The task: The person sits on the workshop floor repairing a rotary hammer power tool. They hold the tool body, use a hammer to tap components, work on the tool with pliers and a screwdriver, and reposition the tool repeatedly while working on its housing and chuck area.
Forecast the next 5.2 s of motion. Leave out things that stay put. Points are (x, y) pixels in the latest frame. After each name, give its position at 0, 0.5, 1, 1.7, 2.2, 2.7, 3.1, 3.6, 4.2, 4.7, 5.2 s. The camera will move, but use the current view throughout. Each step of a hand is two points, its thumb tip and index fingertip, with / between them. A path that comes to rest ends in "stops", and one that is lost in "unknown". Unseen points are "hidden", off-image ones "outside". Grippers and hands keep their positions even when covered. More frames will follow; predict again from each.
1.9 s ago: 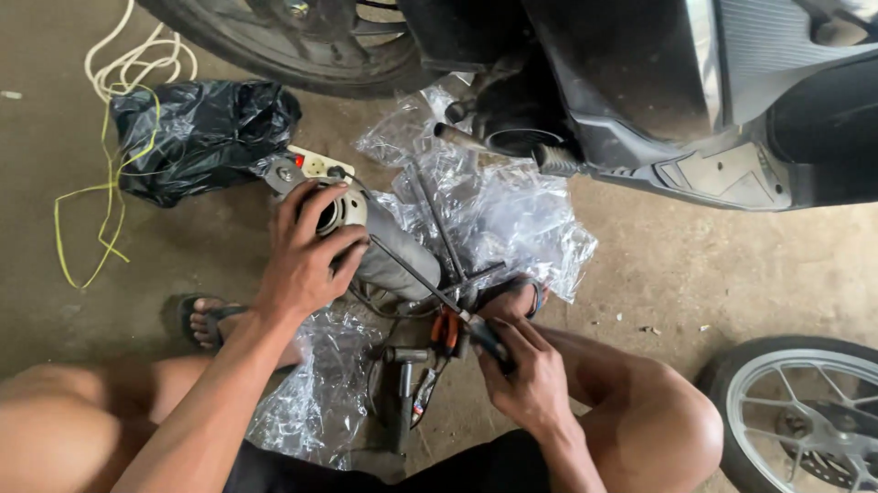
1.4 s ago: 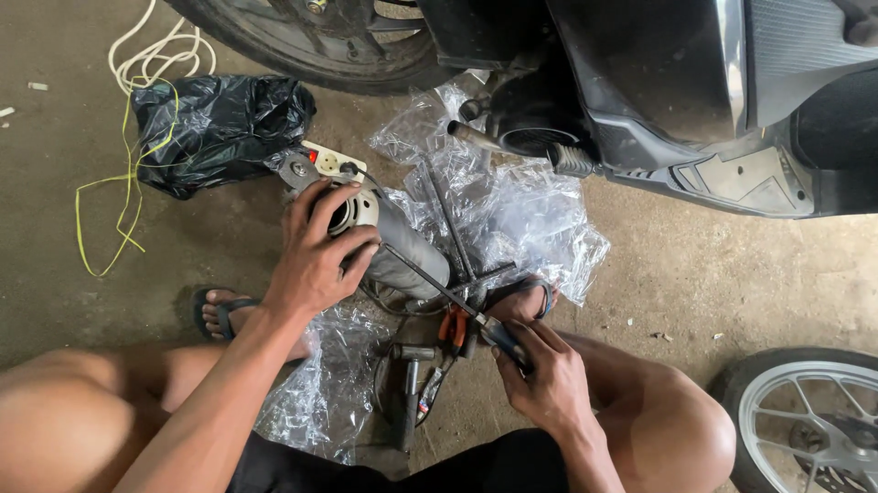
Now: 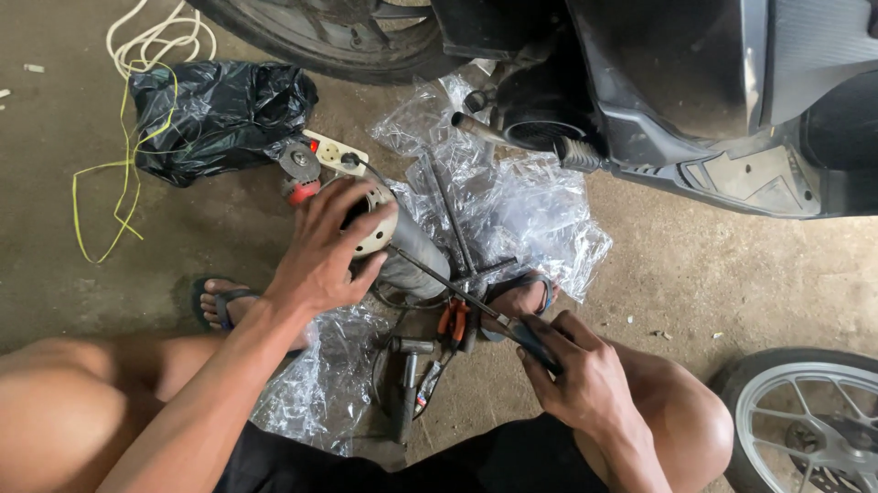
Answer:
long screwdriver with dark handle: (483, 307) (486, 314) (480, 321) (476, 330) (487, 331) (486, 328) (472, 339) (480, 320) (471, 306) (484, 284) (443, 241)
left hand: (380, 256)/(391, 205) (373, 277)/(376, 197) (371, 274)/(369, 201) (375, 278)/(373, 203) (378, 282)/(379, 204) (378, 281)/(382, 209) (381, 276)/(379, 205) (380, 279)/(376, 200) (379, 271)/(371, 194) (393, 262)/(379, 188) (394, 270)/(383, 197)
right hand: (528, 356)/(528, 330) (537, 358)/(526, 319) (522, 365)/(508, 329) (517, 381)/(508, 350) (536, 371)/(515, 340) (521, 366)/(514, 339) (507, 380)/(496, 357) (519, 355)/(506, 343) (501, 336)/(519, 325) (464, 315)/(480, 334) (414, 263)/(416, 269)

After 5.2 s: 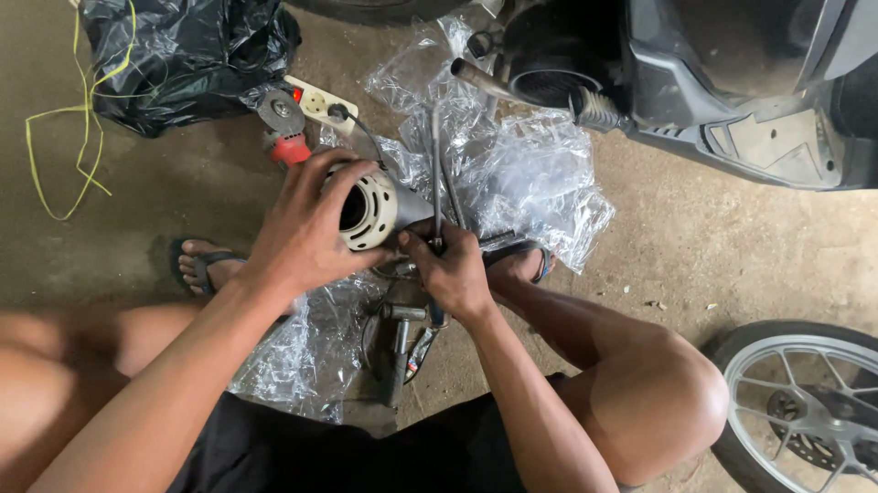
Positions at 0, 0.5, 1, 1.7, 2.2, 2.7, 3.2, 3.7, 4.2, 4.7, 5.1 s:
grey cylindrical muffler-like body with cream end cap: (390, 212) (373, 200) (390, 230) (407, 290) (368, 309) (348, 316) stops
long screwdriver with dark handle: (438, 212) (454, 219) (466, 215) (498, 258) (439, 289) (444, 305) (433, 302) (435, 272) (373, 299) (365, 307) (366, 307)
left hand: (383, 245)/(371, 162) (347, 230)/(333, 137) (373, 276)/(369, 165) (416, 366)/(393, 274) (389, 375)/(306, 319) (342, 484)/(231, 408) (322, 442)/(228, 356) (331, 404)/(279, 318) (334, 393)/(280, 315) stops
right hand: (405, 236)/(407, 243) (427, 249)/(429, 247) (433, 240)/(433, 237) (481, 255)/(475, 254) (422, 295)/(419, 281) (411, 335)/(407, 324) (403, 324)/(400, 315) (416, 305)/(420, 307) (375, 332)/(368, 320) (370, 333)/(359, 317) (369, 336)/(359, 320)

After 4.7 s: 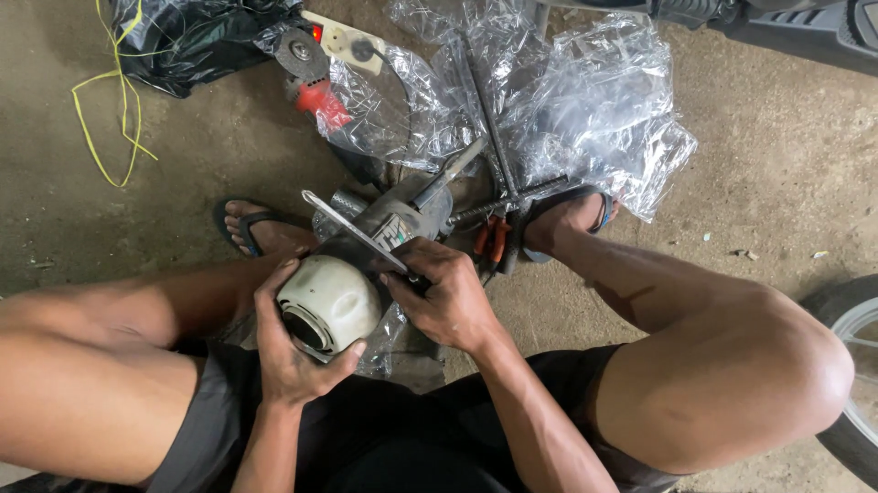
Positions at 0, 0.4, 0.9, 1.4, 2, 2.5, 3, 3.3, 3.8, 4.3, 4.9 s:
grey cylindrical muffler-like body with cream end cap: (366, 260) (369, 260) (371, 260) (369, 259) (365, 258) (368, 258) (367, 259) (368, 255) (355, 267) (356, 307) (364, 296)
long screwdriver with dark handle: (384, 255) (385, 255) (393, 254) (398, 248) (417, 251) (399, 249) (383, 264) (414, 242) (494, 210) (425, 301) (396, 313)
left hand: (359, 346)/(295, 266) (362, 346)/(298, 267) (364, 347)/(299, 267) (367, 346)/(303, 265) (367, 342)/(297, 265) (376, 347)/(311, 268) (378, 344)/(311, 266) (376, 344)/(307, 265) (330, 365)/(265, 268) (297, 440)/(261, 295) (313, 437)/(288, 302)
right hand: (391, 282)/(378, 265) (390, 286)/(378, 269) (393, 290)/(385, 270) (396, 293)/(386, 272) (385, 285)/(384, 273) (393, 285)/(388, 275) (383, 287)/(384, 277) (389, 282)/(391, 275) (444, 242)/(447, 237) (398, 351)/(397, 336) (395, 359)/(397, 343)

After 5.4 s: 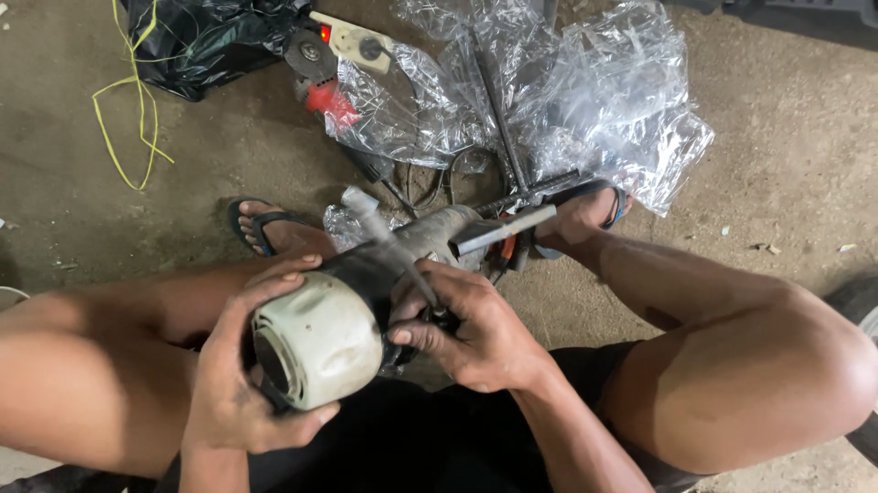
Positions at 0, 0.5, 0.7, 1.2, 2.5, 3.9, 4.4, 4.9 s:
grey cylindrical muffler-like body with cream end cap: (365, 290) (381, 240) (379, 235) (380, 230) (366, 222) (372, 218) (366, 217) (364, 222)
long screwdriver with dark handle: (420, 282) (438, 224) (435, 219) (432, 227) (409, 250) (461, 253) (448, 259) (446, 269)
left hand: (328, 410)/(299, 285) (352, 325)/(332, 215) (352, 315)/(327, 204) (364, 305)/(327, 203) (323, 306)/(300, 197) (303, 292)/(286, 189) (315, 282)/(280, 187) (304, 295)/(277, 191)
right hand: (390, 341)/(403, 329) (408, 258)/(410, 258) (407, 250)/(409, 251) (401, 257)/(409, 257) (395, 261)/(401, 243) (465, 245)/(466, 243) (457, 243)/(462, 236) (458, 254)/(466, 250)

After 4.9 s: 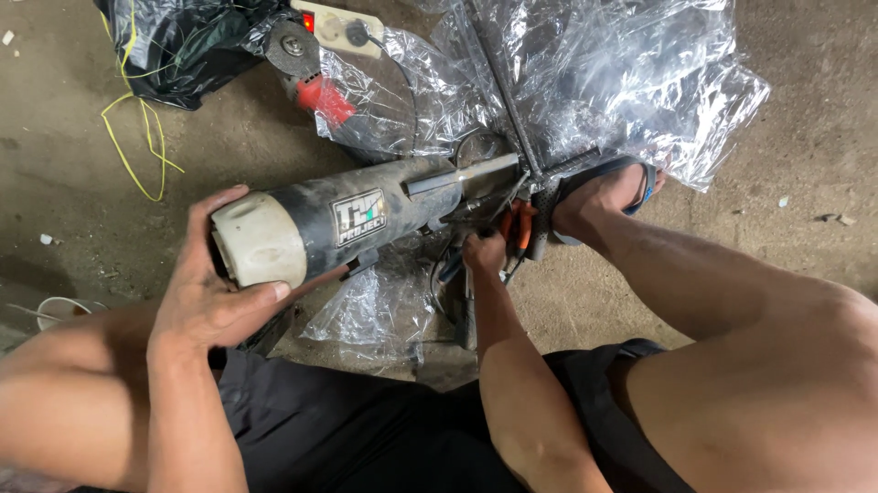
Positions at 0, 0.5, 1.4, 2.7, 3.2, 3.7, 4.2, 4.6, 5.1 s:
grey cylindrical muffler-like body with cream end cap: (339, 219) (349, 203) (380, 207) (362, 200) (322, 133) (335, 145) (353, 132) (313, 156) (342, 176)
long screwdriver with dark handle: (464, 253) (437, 259) stops
orange-handled pliers: (517, 222) (517, 222) (517, 222) (517, 222) (517, 222) (517, 222) (517, 222) (523, 214) (541, 218)
left hand: (279, 300)/(244, 195) (329, 267)/(244, 166) (335, 278)/(314, 186) (298, 254)/(275, 183) (256, 113)/(180, 53) (293, 136)/(194, 75) (332, 140)/(237, 79) (348, 199)/(276, 78) (345, 230)/(305, 100)
right hand: (474, 237)/(483, 232) (456, 191)/(458, 161) (460, 211)/(459, 164) (446, 216)/(445, 160) (442, 205)/(439, 151) (431, 237)/(448, 170) (424, 248)/(450, 181) (524, 210)/(528, 216) (543, 209)/(542, 229)

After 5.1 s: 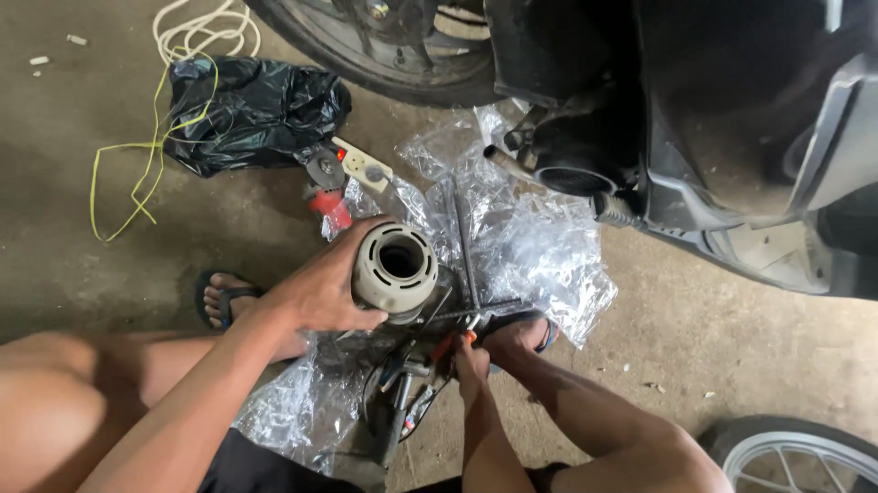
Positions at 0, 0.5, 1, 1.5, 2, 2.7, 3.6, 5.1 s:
grey cylindrical muffler-like body with cream end cap: (401, 281) (413, 310) (420, 340) (425, 367) (431, 361) (434, 371) (431, 381) (436, 361)
orange-handled pliers: (458, 340) (496, 315) (458, 460) (477, 473) (486, 479) outside outside outside
left hand: (388, 319)/(392, 225) (391, 346)/(414, 247) (385, 389)/(444, 298) (395, 425)/(479, 372) (391, 339)/(425, 336) (408, 358)/(443, 364) (425, 380)/(434, 367) (427, 353)/(451, 361)
right hand: (461, 333)/(454, 349) (491, 359)/(498, 327) outside/(461, 427) outside/(472, 463) outside/(490, 467) outside/(495, 492) outside outside

